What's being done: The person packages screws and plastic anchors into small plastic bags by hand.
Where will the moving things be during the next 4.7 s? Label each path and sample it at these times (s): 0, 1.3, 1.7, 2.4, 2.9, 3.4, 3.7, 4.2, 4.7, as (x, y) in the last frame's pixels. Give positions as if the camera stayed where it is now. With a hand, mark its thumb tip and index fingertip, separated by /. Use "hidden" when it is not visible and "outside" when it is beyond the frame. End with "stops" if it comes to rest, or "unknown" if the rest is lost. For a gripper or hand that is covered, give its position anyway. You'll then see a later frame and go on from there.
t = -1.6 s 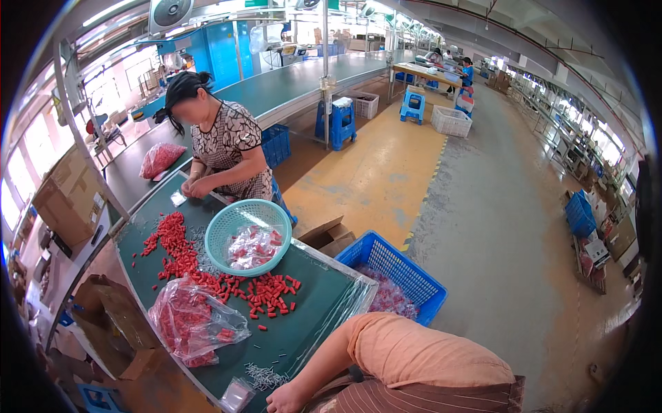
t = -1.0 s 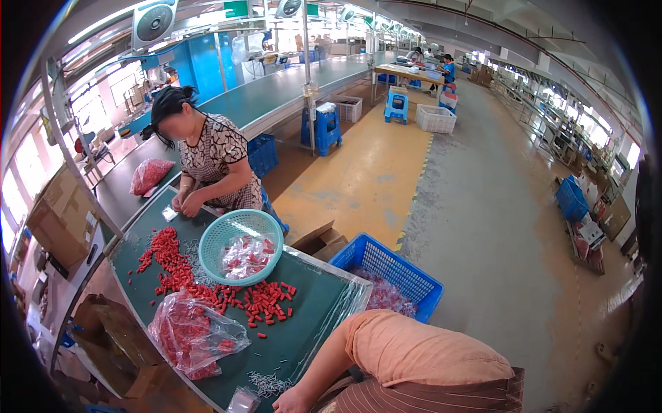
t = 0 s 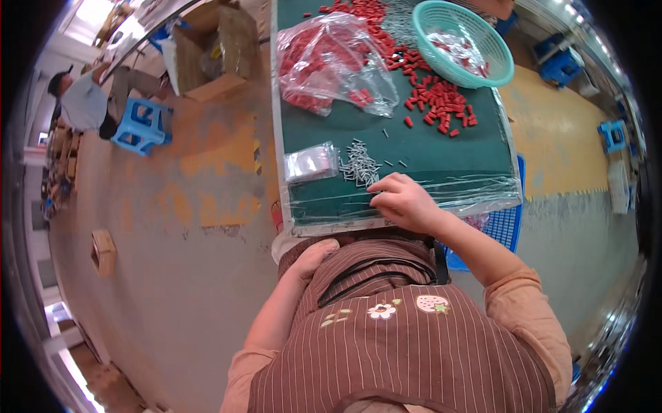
small clear zip bag: hidden (303, 249) (295, 253) (218, 211) (240, 218) hidden hidden hidden hidden
left hand: (336, 246)/(336, 255) (295, 235)/(300, 241) (292, 239)/(296, 246) (215, 190)/(217, 195) (241, 207)/(241, 210) (260, 261)/(260, 264) (261, 265)/(262, 267) (265, 271)/(266, 274) (254, 260)/(254, 262)
right hand: (383, 211)/(378, 207) (294, 228)/(280, 224) (294, 231)/(289, 227) (291, 234)/(292, 230) (287, 239)/(288, 233) (288, 236)/(289, 231) stops

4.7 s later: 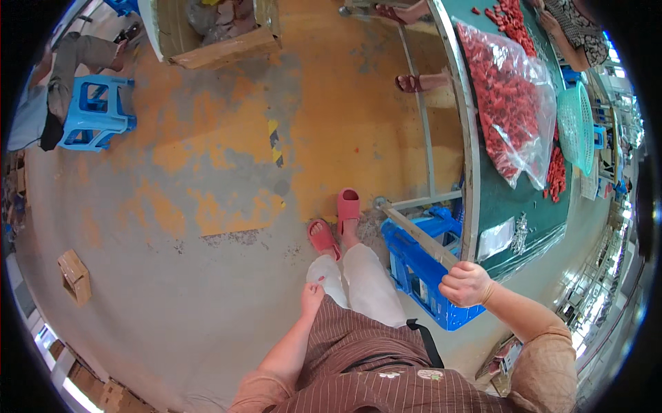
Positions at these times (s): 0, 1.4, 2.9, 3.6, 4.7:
blue plastic stool: (429, 271) (429, 271) (429, 271) (429, 271) (451, 278)
small clear zip bag: hidden hidden hidden (446, 350) (412, 332)
left hand: (321, 286)/(319, 286) (265, 258)/(263, 259) (357, 250)/(355, 251) (456, 330)/(446, 328) (412, 331)/(409, 330)
right hand: (450, 291)/(455, 292) (357, 159)/(359, 156) (395, 280)/(395, 269) (467, 356)/(469, 350) (455, 305)/(456, 295)

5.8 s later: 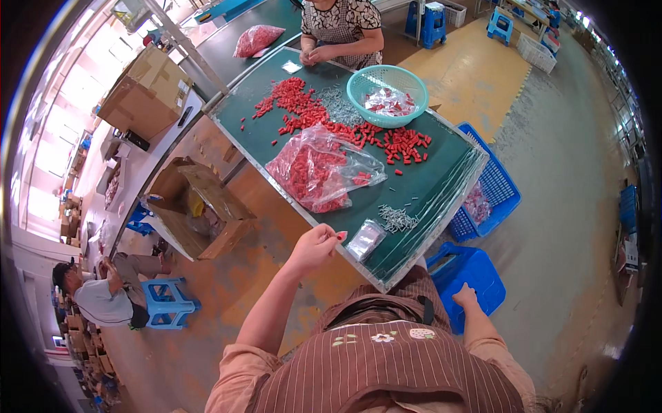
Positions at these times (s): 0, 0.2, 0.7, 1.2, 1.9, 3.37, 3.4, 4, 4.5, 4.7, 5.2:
blue plastic stool: (468, 281) (469, 279) (469, 277) (475, 249) hidden hidden hidden hidden hidden hidden hidden
small clear zip bag: (339, 236) (342, 237) (362, 230) (396, 204) (446, 199) (436, 205) (436, 203) (500, 154) hidden hidden hidden
small clear zip bag: hidden hidden hidden hidden hidden hidden hidden (434, 232) (430, 232) (432, 226) (426, 216)
left hand: (337, 238)/(336, 240) (339, 237)/(336, 238) (361, 229)/(355, 230) (395, 205)/(392, 209) (450, 203)/(447, 207) (433, 203)/(431, 205) (434, 202)/(431, 204) (429, 218)/(424, 211) (422, 217)/(423, 210) (423, 215)/(425, 208) (424, 217)/(426, 223)
right hand: (455, 298)/(468, 283) (454, 296)/(467, 279) (449, 304)/(464, 282) (481, 254)/(477, 247) (455, 200)/(456, 195) (439, 203)/(437, 202) (440, 202)/(438, 201) (503, 154)/(502, 148) (443, 209)/(438, 204) (432, 217)/(430, 215) (432, 211)/(431, 211)

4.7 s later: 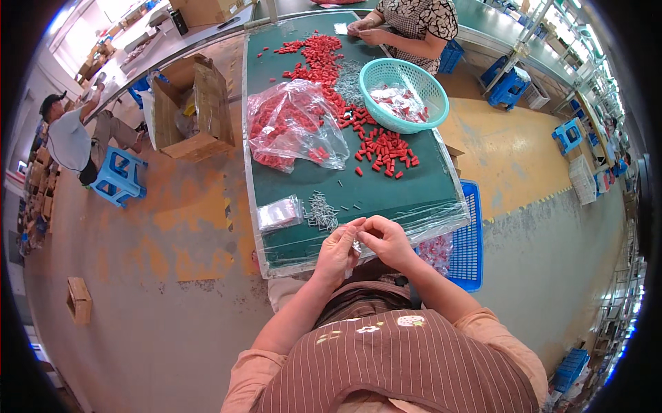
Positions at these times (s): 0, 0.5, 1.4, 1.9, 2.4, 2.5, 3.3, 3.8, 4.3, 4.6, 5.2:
small clear zip bag: (356, 246) (357, 232) (360, 231) (361, 231) (354, 231) (352, 230) (347, 246) (326, 240) (320, 242) (325, 237) (331, 228)
pinch of silver screws: hidden hidden hidden hidden hidden hidden hidden (337, 214) (335, 206) (343, 207) (328, 224)
left hand: (353, 228)/(363, 223) (353, 231)/(352, 239) (352, 236)/(355, 230) (355, 240)/(354, 240) (355, 241)/(349, 242) (355, 241)/(348, 243) (343, 244)/(339, 248) (317, 242)/(315, 241) (310, 241)/(312, 242) (314, 238)/(316, 235) (334, 228)/(326, 229)
right hand: (361, 237)/(362, 234) (366, 230)/(367, 230) (369, 232)/(365, 223) (374, 224)/(371, 213) (367, 234)/(369, 225) (361, 239)/(363, 232) (353, 251)/(357, 247) (343, 220)/(341, 211) (340, 208)/(339, 204) (347, 204)/(346, 202) (335, 228)/(331, 223)

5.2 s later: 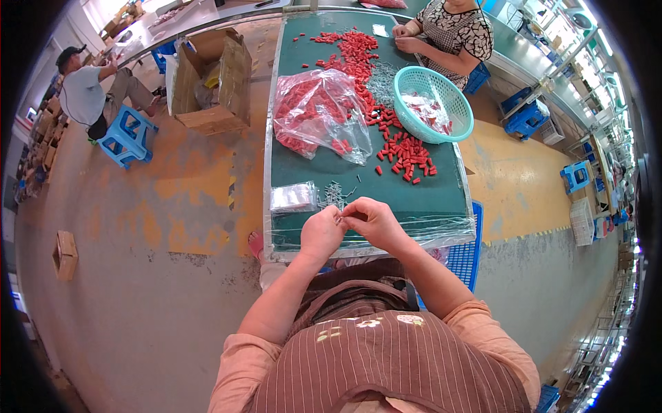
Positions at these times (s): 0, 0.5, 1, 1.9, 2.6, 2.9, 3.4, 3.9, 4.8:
small clear zip bag: (343, 221) (348, 222) (355, 224) (346, 217) (337, 227) (338, 210) (353, 214) (355, 210) (362, 215)
pinch of red plastic anchors: hidden hidden (379, 170) (381, 161) (377, 152) (361, 175) (359, 189) (356, 207) (363, 216)
left hand: (346, 222)/(337, 221) (348, 222)/(342, 220) (348, 220)/(343, 220) (340, 219)/(337, 219) (332, 224)/(327, 223) (332, 206)/(325, 207) (353, 207)/(344, 210) (351, 207)/(343, 209) (362, 210)/(363, 210)
right hand: (349, 221)/(345, 215) (358, 223)/(358, 221) (365, 216)/(359, 209) (379, 170)/(381, 164) (381, 162)/(379, 160) (368, 176)/(365, 176) (368, 215)/(364, 213) (362, 209)/(362, 203) (371, 216)/(371, 210)

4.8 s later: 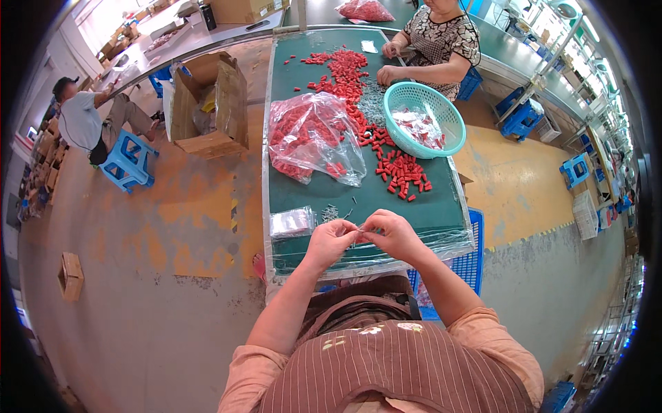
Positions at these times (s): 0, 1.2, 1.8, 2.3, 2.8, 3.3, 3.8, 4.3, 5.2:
small clear zip bag: (359, 236) (363, 234) (365, 237) (366, 233) (363, 235) (365, 234) (451, 244) hidden hidden
small clear zip bag: hidden hidden hidden hidden hidden hidden (346, 266) (356, 263) (367, 236)
pinch of red plastic anchors: (359, 237) (363, 234) (366, 239) (366, 235) (366, 235) (365, 235) (450, 245) hidden hidden
left hand: (358, 232)/(359, 231) (356, 235)/(356, 234) (360, 235)/(360, 234) (357, 235)/(358, 234) (356, 236)/(356, 235) (358, 237)/(358, 236) (355, 242)/(359, 235) (365, 245)/(365, 223) (367, 243)/(367, 242)
right hand: (367, 237)/(367, 231) (372, 232)/(370, 224) (370, 234)/(369, 223) (375, 230)/(373, 219) (368, 234)/(366, 222) (373, 233)/(374, 221) (460, 244)/(461, 241) (430, 245)/(429, 238) (372, 244)/(372, 242)

